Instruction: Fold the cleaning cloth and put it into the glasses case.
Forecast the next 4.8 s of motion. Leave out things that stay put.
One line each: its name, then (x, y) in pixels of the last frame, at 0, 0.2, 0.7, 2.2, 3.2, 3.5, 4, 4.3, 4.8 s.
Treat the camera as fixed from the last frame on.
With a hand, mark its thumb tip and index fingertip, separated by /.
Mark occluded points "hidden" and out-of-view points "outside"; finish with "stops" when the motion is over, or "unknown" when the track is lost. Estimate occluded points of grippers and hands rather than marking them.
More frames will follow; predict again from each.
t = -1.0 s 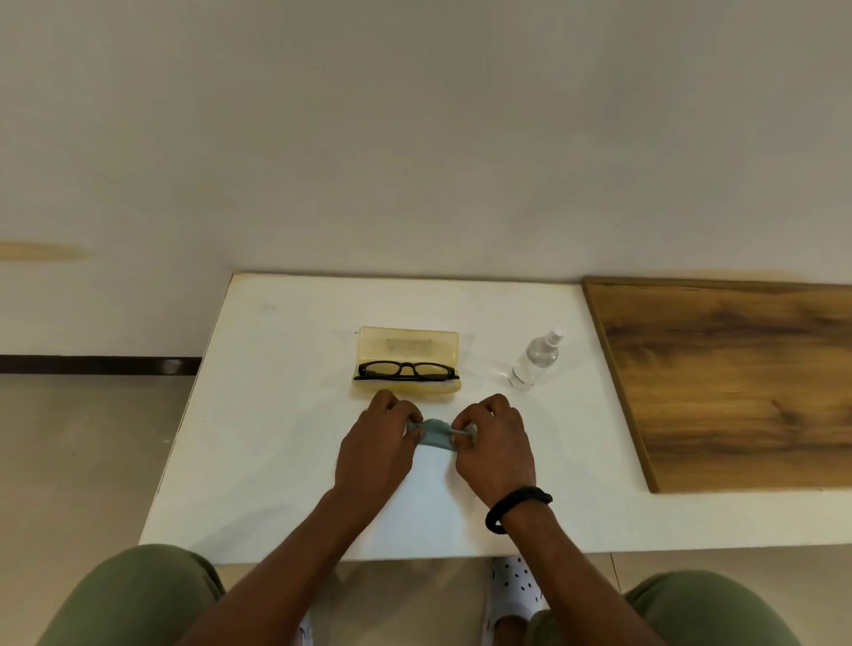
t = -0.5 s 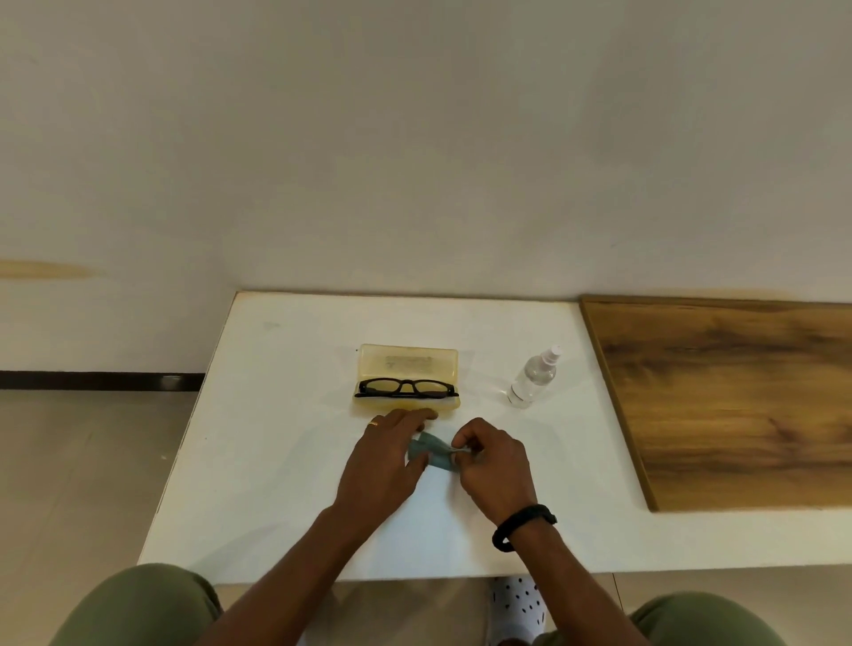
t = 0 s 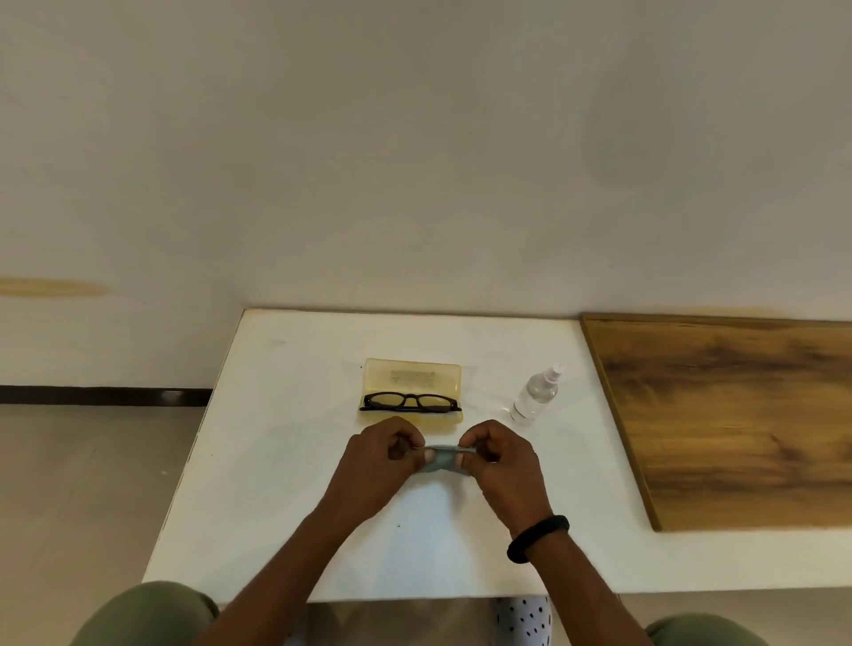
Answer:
blue-green cleaning cloth: (445, 459) (434, 429) (426, 419) (417, 386) (407, 411) (406, 411) (412, 415) stops
left hand: (430, 451)/(422, 447) (411, 413)/(405, 405) (411, 410)/(408, 394) (400, 380)/(396, 370) (384, 405)/(364, 376) (383, 450)/(372, 354) (380, 446)/(373, 364) stops
right hand: (461, 459)/(461, 449) (453, 433)/(462, 412) (440, 422)/(443, 407) (438, 381)/(438, 373) (432, 405)/(444, 399) (432, 405)/(444, 400) (450, 431)/(470, 377) (444, 452)/(470, 359) (451, 451)/(452, 373)

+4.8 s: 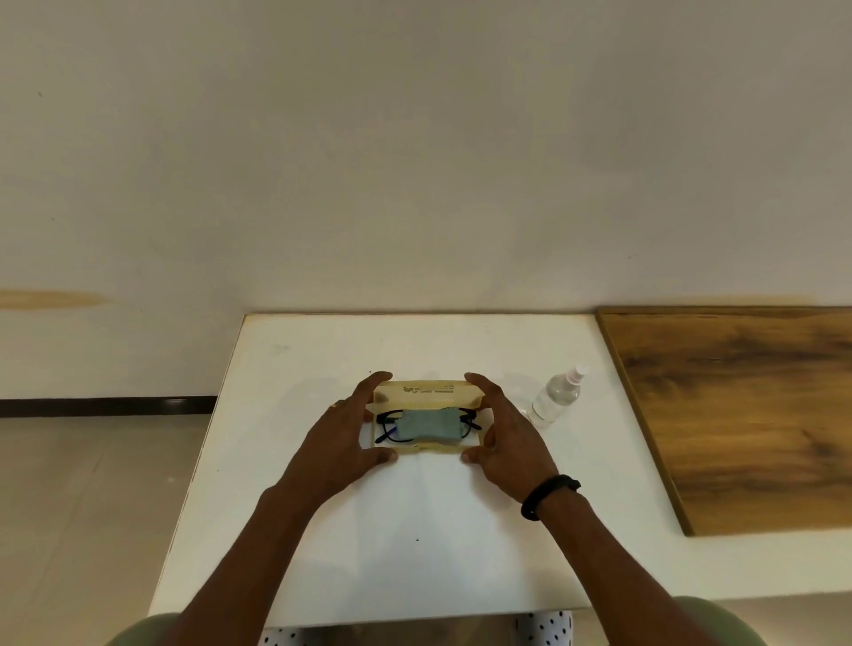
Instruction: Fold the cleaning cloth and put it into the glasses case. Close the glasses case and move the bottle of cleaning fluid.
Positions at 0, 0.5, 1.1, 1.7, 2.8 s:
small clear spray bottle: (556, 397) (556, 397) (556, 397) (556, 397) (510, 402)
left hand: (398, 456)/(388, 375) (396, 446)/(394, 395) (393, 443)/(393, 402) stops
right hand: (468, 459)/(467, 377) (471, 443)/(460, 401) (472, 442)/(461, 401) (489, 427)/(491, 384) (496, 421)/(505, 400)

